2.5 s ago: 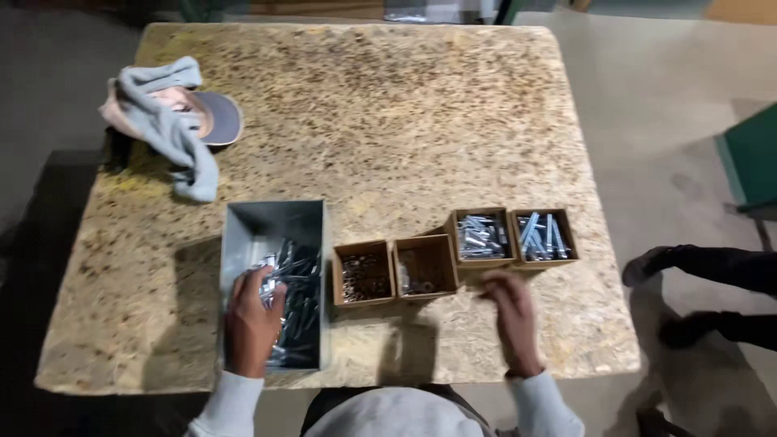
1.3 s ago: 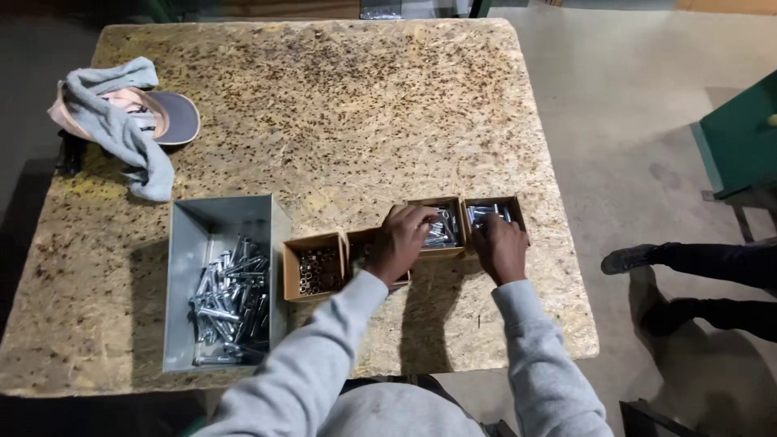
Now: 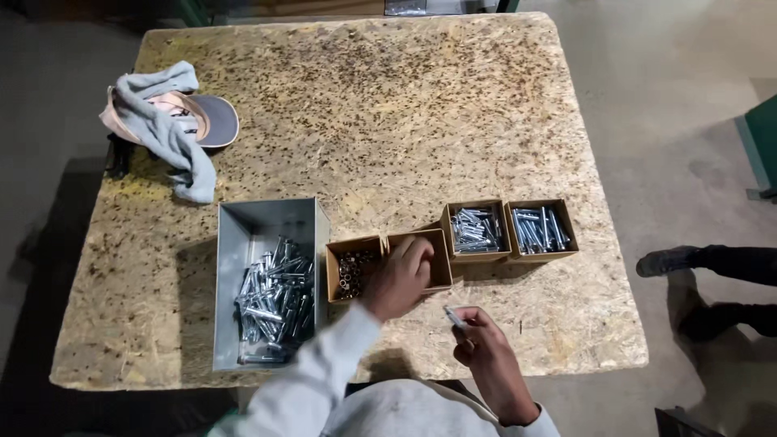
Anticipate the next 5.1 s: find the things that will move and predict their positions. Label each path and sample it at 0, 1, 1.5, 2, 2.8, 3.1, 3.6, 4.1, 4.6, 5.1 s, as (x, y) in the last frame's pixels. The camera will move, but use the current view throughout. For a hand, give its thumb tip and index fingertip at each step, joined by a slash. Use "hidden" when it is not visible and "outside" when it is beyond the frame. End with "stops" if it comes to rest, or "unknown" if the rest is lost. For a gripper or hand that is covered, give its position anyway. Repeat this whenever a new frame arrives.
silver sleeve anchor bolt: (455, 319) (458, 310) (447, 300) (449, 307) (446, 304) (440, 305) (434, 307) (434, 304) (426, 314) (422, 315)
left hand: (424, 261)/(431, 257) (425, 253)/(434, 252) (429, 281)/(432, 284) (374, 266)/(370, 257) (364, 262)/(371, 258) (364, 262)/(371, 263) (377, 265)/(385, 259) (378, 267)/(390, 262) (416, 312)/(414, 311) (415, 310)/(412, 307)
right hand: (461, 328)/(456, 321) (464, 313)/(459, 307) (449, 303)/(445, 294) (453, 305)/(454, 304) (452, 303)/(452, 303) (447, 303)/(447, 304) (438, 305)/(438, 307) (437, 299)/(438, 298) (428, 305)/(423, 308) (429, 309)/(424, 312)

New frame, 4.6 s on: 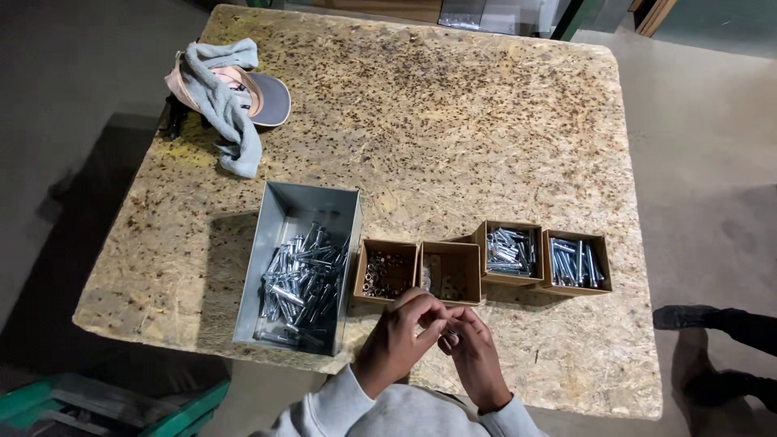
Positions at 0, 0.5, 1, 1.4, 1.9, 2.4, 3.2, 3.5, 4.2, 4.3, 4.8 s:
silver sleeve anchor bolt: (447, 325) (443, 326) (440, 324) (433, 322) (420, 323) (400, 319) (371, 331) (321, 297) hidden hidden hidden
left hand: (442, 322)/(440, 320) (440, 319)/(437, 316) (442, 335)/(452, 316) (423, 319)/(427, 315) (405, 321)/(418, 316) (393, 317)/(383, 322) (372, 339)/(379, 317) (317, 286)/(324, 277) (462, 277)/(469, 274) (478, 264)/(488, 259) (479, 242)/(491, 246)
right hand: (450, 317)/(445, 319) (451, 321)/(446, 323) (450, 322)/(443, 316) (442, 318)/(438, 318) (429, 319)/(424, 321) (407, 315)/(404, 320) (379, 318)/(382, 323) (408, 308)/(399, 296) (555, 267)/(567, 269) (558, 266)/(564, 264) (546, 289)/(534, 277)

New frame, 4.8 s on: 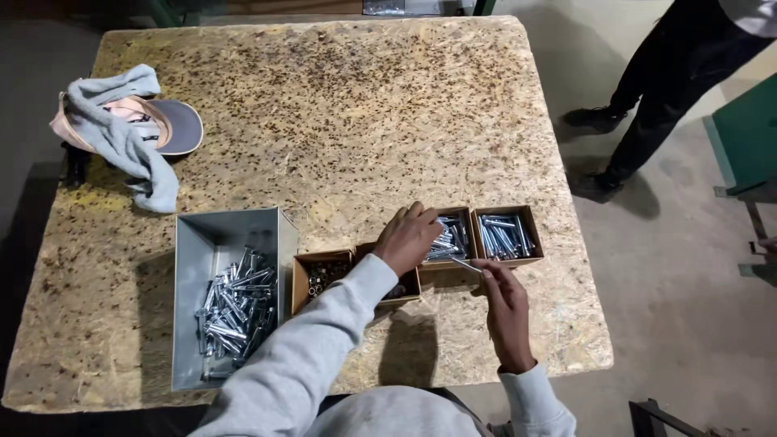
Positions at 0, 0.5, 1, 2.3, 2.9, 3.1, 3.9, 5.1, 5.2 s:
silver sleeve anchor bolt: (467, 265) (466, 266) (433, 330) (416, 301) (400, 305) (401, 305) (406, 311) (387, 313) (385, 316)
left hand: (422, 234)/(434, 236) (445, 268)/(448, 265) (406, 278)/(410, 277) (399, 301)/(401, 289) (380, 304)/(385, 294) (381, 304)/(385, 293) (344, 280)/(350, 285) (362, 309)/(361, 306) (368, 317)/(368, 313)
right hand: (484, 271)/(473, 261) (489, 278)/(478, 267) (449, 324)/(433, 328) (429, 307)/(420, 303) (413, 312)/(401, 305) (413, 311)/(402, 303) (414, 312)/(412, 318) (401, 312)/(387, 311) (398, 314)/(383, 312)

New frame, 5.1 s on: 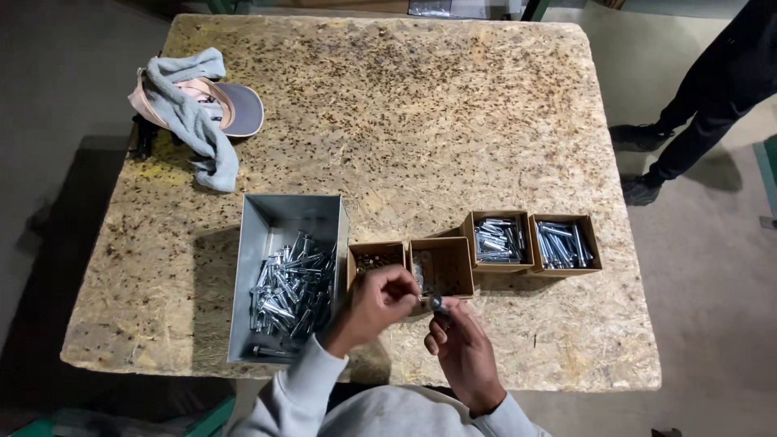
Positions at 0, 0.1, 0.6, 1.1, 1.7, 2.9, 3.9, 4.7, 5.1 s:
silver sleeve anchor bolt: (438, 306) (436, 309) (432, 309) (430, 308) (422, 302) (421, 305) (255, 279) hidden hidden
left hand: (417, 299)/(416, 296) (424, 307)/(425, 303) (417, 302)/(421, 302) (420, 303)/(418, 300) (407, 293)/(408, 291) (408, 301)/(393, 309) (263, 286)/(265, 270) (478, 259)/(483, 258) (486, 250)/(490, 244)
right hand: (452, 307)/(438, 304) (450, 308)/(434, 305) (446, 311)/(432, 306) (444, 310)/(431, 303) (436, 307)/(422, 296) (436, 307)/(423, 302) (455, 288)/(448, 275) (545, 248)/(553, 248) (570, 275)/(560, 263)

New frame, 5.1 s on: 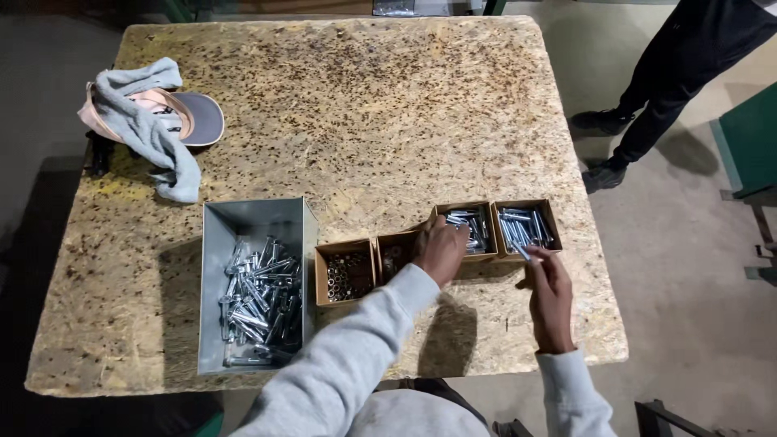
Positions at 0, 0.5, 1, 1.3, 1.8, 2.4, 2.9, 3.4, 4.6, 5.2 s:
silver sleeve anchor bolt: (521, 251) (479, 278) (463, 297) (435, 312) (451, 313) (450, 310) (453, 308) (433, 309) stops
left hand: (457, 243)/(461, 237) (440, 275)/(448, 269) (415, 297)/(428, 289) (436, 322)/(453, 294) (413, 268)/(420, 275) (417, 268)/(422, 261) (427, 255)/(428, 265) (410, 301)/(420, 293) (370, 277)/(370, 276) (365, 277)/(372, 277)
right hand: (535, 261)/(526, 250) (484, 286)/(480, 275) (465, 299)/(460, 292) (445, 310)/(437, 294) (457, 312)/(450, 313) (455, 310)/(449, 310) (458, 305)/(451, 305) (438, 307)/(428, 307) (433, 309)/(436, 312) (438, 311)/(438, 306)

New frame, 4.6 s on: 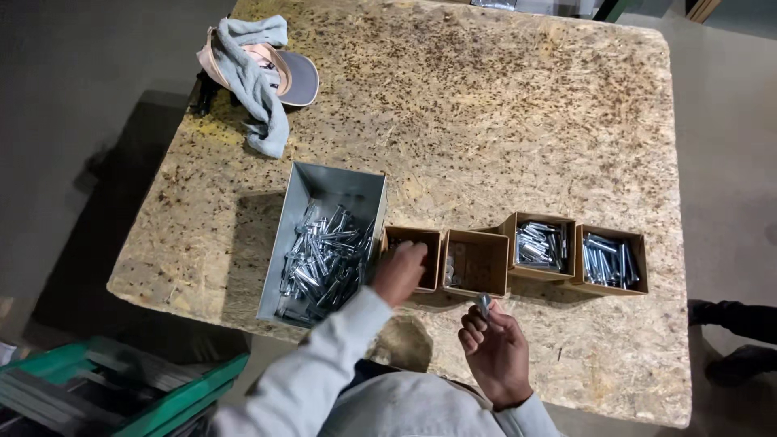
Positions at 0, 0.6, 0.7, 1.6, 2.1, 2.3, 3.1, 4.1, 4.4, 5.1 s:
silver sleeve anchor bolt: (484, 307) (488, 308) (486, 309) (462, 308) (469, 308) (467, 310) (450, 312) (421, 311) (409, 317) hidden
left hand: (426, 266)/(426, 265) (416, 264)/(422, 266) (420, 255)/(430, 261) (455, 309)/(460, 300) (473, 317)/(475, 289) (451, 298)/(463, 294) (444, 304)/(441, 285) (399, 310)/(398, 306) (392, 310)/(393, 309) (301, 259)/(308, 255)
right hand: (490, 314)/(492, 317) (494, 317)/(495, 312) (491, 314)/(491, 310) (471, 312)/(468, 308) (477, 319)/(473, 310) (474, 318)/(471, 309) (459, 316)/(455, 312) (425, 320)/(423, 311) (424, 317)/(416, 335) (623, 264)/(623, 254)

